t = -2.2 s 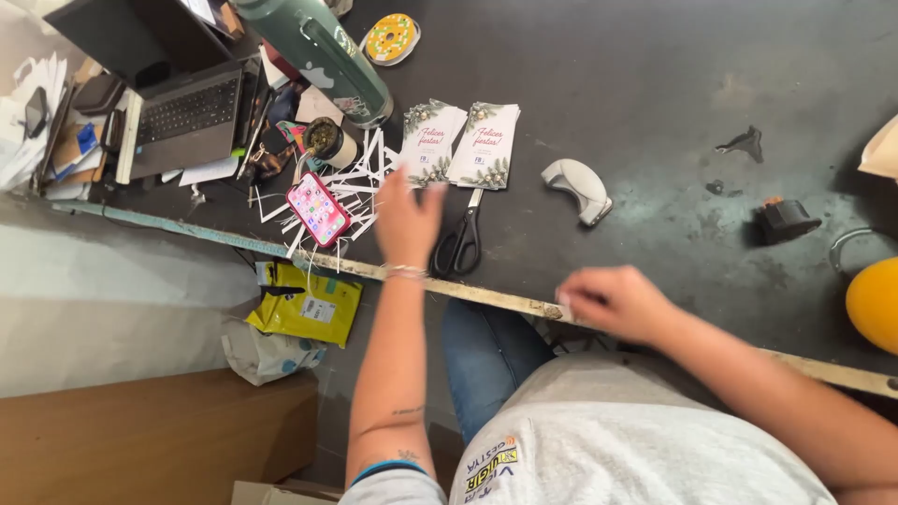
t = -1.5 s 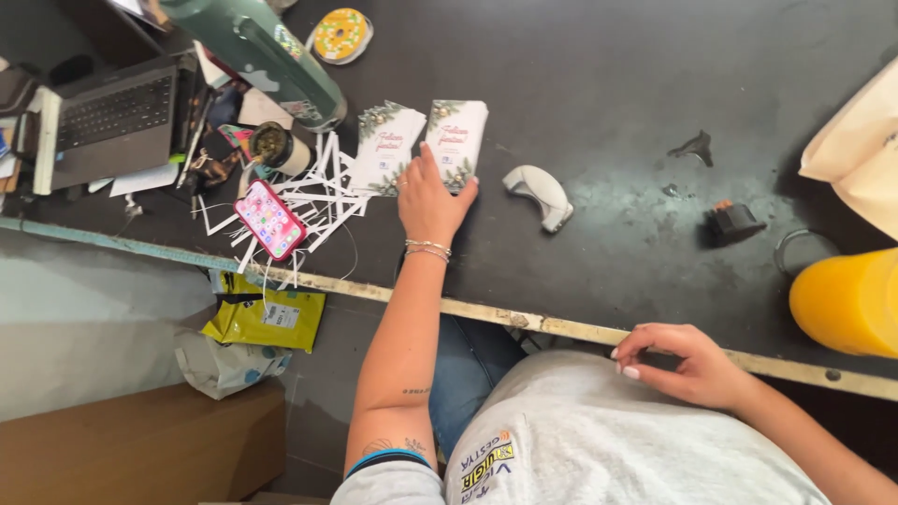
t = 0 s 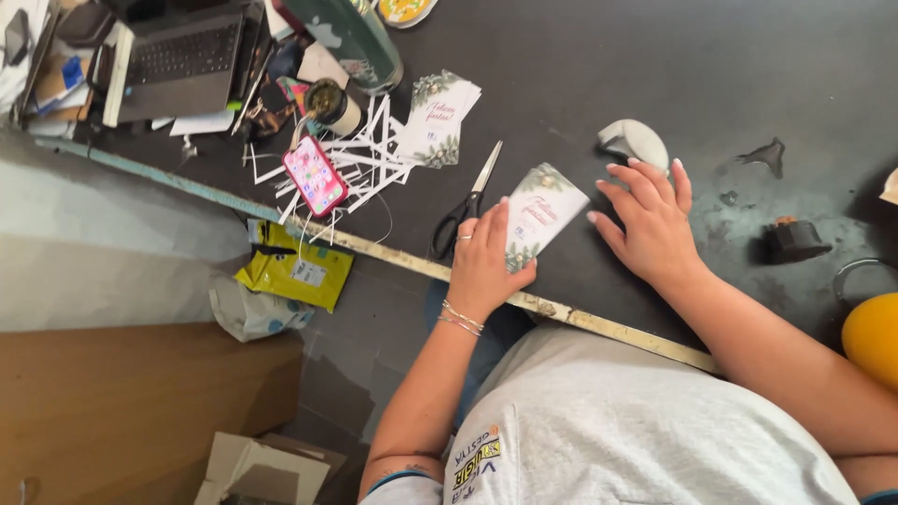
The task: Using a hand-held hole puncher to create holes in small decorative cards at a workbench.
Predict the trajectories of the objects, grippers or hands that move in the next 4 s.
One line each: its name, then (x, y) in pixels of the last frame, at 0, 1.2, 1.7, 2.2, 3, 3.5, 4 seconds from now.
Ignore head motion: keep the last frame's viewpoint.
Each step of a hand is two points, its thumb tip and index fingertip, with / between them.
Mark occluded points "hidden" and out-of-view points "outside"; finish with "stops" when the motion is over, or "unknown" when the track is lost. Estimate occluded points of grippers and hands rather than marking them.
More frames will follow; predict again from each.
stack of holiday greeting cards: (540, 213) (542, 216) (539, 219) (519, 111) (516, 94) stops
small bunch of holiday cards: hidden (554, 230) (594, 187) (614, 177) (600, 187) (510, 289) (501, 298)
left hand: (531, 261)/(507, 201) (529, 263)/(536, 239) (527, 254)/(521, 218) (524, 135)/(476, 91) (444, 358)/(429, 343) (465, 417)/(413, 419) (457, 438)/(402, 431)
right hand: (593, 214)/(602, 185) (576, 239)/(593, 232) (625, 205)/(656, 172) (644, 194)/(672, 178) (629, 202)/(652, 190) (550, 287)/(541, 291) (533, 315)/(523, 306)

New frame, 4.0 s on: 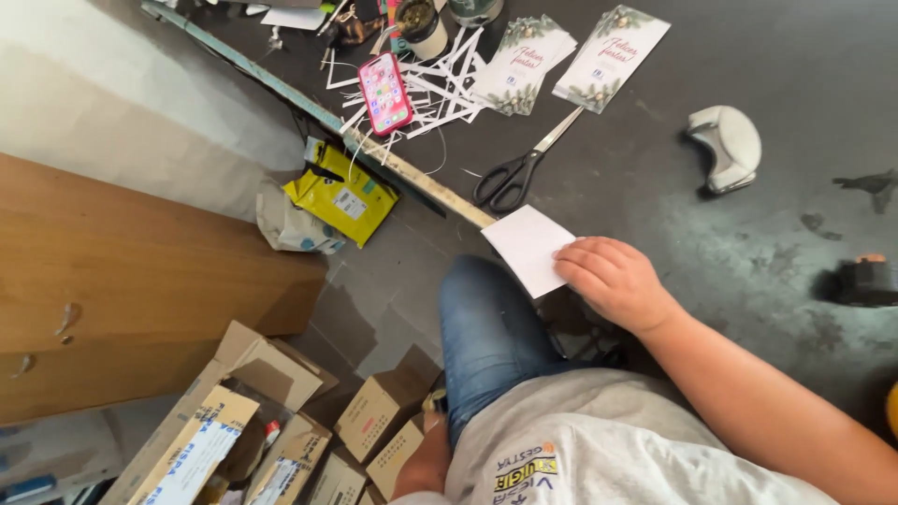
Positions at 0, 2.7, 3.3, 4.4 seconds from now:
small bunch of holiday cards: (536, 251) (572, 220) (602, 223) (600, 184)
right hand: (563, 275)/(555, 265) (601, 228)/(608, 221) (630, 236)/(646, 228) (613, 202)/(641, 192)

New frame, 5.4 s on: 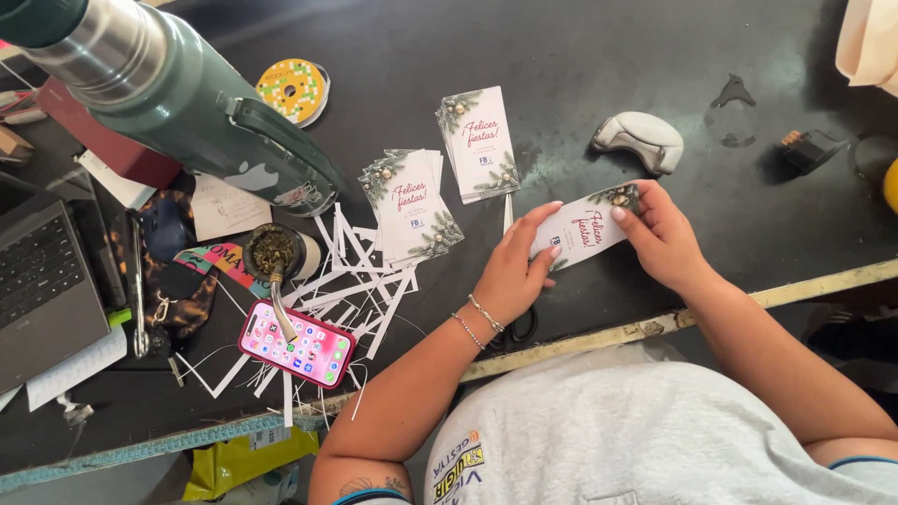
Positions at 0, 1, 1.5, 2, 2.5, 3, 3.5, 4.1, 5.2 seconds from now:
small bunch of holiday cards: (588, 227) (609, 223) (562, 217) (580, 187) (592, 182) (594, 182) (596, 183) (610, 177) (620, 183)
grey-white hole puncher: (641, 139) (641, 139) (641, 139) (639, 133) (639, 140) (645, 141) (649, 146) (670, 148) (669, 160)
left hand: (552, 246)/(558, 204) (555, 249)/(586, 229) (528, 230)/(530, 189) (554, 210)/(543, 171) (567, 204)/(555, 168) (568, 204)/(557, 167) (567, 206)/(560, 167) (560, 199)/(579, 170) (564, 209)/(589, 178)
right hand: (619, 210)/(615, 193) (626, 213)/(626, 209) (644, 151)/(652, 128) (643, 140)/(646, 110) (640, 147)/(645, 119) (640, 144)/(647, 119) (642, 150)/(651, 127) (676, 185)/(704, 161) (680, 185)/(691, 137)

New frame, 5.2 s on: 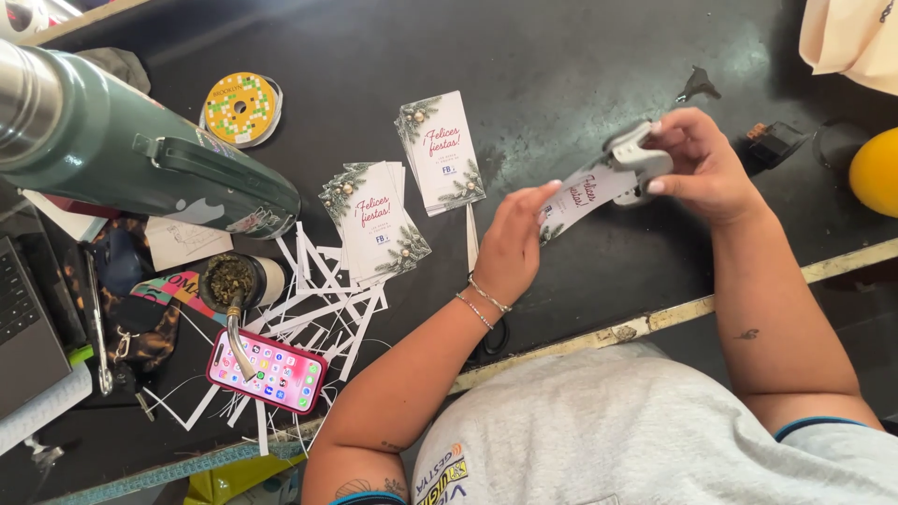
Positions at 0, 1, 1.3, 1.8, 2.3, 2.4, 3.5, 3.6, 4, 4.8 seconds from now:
small bunch of holiday cards: (588, 191) (562, 197) (564, 194) (564, 193) (564, 193) (565, 194) (548, 214) (547, 216) (460, 227) (375, 223)
grey-white hole puncher: (638, 163) (614, 168) (615, 169) (614, 168) (619, 179) stops
left hand: (534, 219)/(556, 188) (529, 214)/(524, 175) (531, 213)/(527, 173) (533, 214)/(530, 173) (528, 211)/(530, 172) (528, 211)/(530, 171) (510, 242)/(506, 205) (512, 248)/(508, 217) (436, 273)/(419, 249) (461, 213)/(443, 169)
right hand: (651, 187)/(660, 138) (616, 154)/(608, 141) (614, 155)/(608, 143) (615, 154)/(609, 141) (687, 98)/(700, 1) (635, 112)/(653, 44) (588, 182)/(584, 174) (579, 183)/(578, 172) (566, 188)/(556, 178) (573, 166)/(567, 160)

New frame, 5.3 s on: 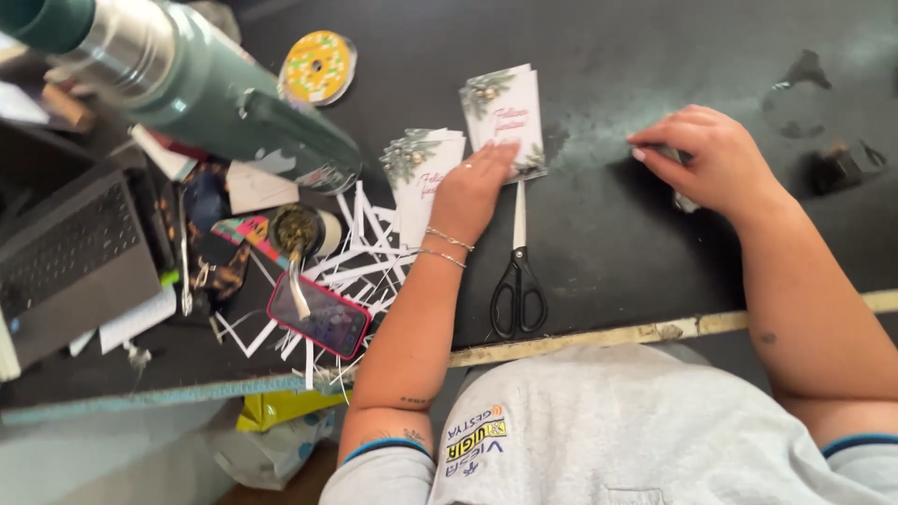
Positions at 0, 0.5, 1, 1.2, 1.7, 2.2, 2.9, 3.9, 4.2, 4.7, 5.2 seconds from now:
small bunch of holiday cards: hidden hidden hidden hidden hidden (507, 104) (533, 99) (539, 153) stops
left hand: (495, 175)/(516, 146) (502, 161)/(519, 139) (514, 159)/(516, 150) (524, 173)/(512, 144) (519, 170)/(504, 164) (510, 165)/(516, 165) (521, 161)/(488, 149) (504, 155)/(502, 142) (507, 157)/(503, 150) (503, 155)/(499, 149) (500, 155)/(498, 140)
right hand: (638, 151)/(634, 143) (794, 131)/(784, 140) (762, 140)/(780, 182) (757, 142)/(778, 186) (774, 134)/(781, 182) (503, 103)/(494, 38) (578, 61)/(585, 50) (585, 141)/(589, 124) (584, 146)/(589, 133) (587, 144)/(594, 129) (584, 148)/(592, 143)

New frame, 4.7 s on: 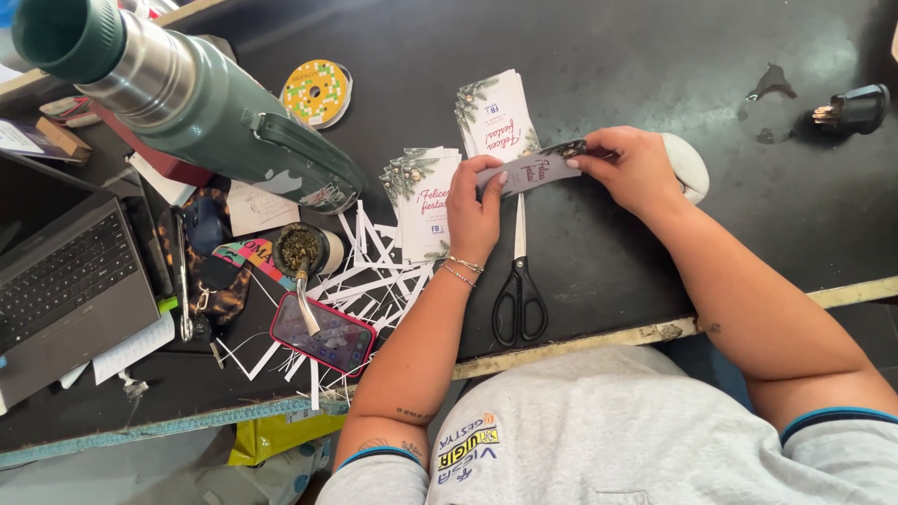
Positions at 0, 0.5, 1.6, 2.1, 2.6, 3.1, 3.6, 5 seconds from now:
small bunch of holiday cards: (533, 170) (534, 170) (614, 188) (614, 183) (577, 161) (594, 169) (622, 185) (611, 180)
grey-white hole puncher: (685, 167) (685, 167) (672, 167) (671, 165) (718, 123) (714, 174) (703, 163) (666, 169)
left hand: (502, 172)/(497, 167) (498, 173)/(496, 158) (576, 188)/(576, 172) (580, 183)/(580, 166) (542, 170)/(537, 153) (557, 177)/(556, 158) (580, 198)/(583, 174) (576, 186)/(581, 164)
right hand: (579, 160)/(584, 145) (576, 163)/(583, 158) (666, 141)/(667, 136) (666, 140)/(667, 135) (756, 89)/(752, 104) (736, 99)/(717, 132) (751, 101)/(703, 120) (687, 105)/(653, 122)

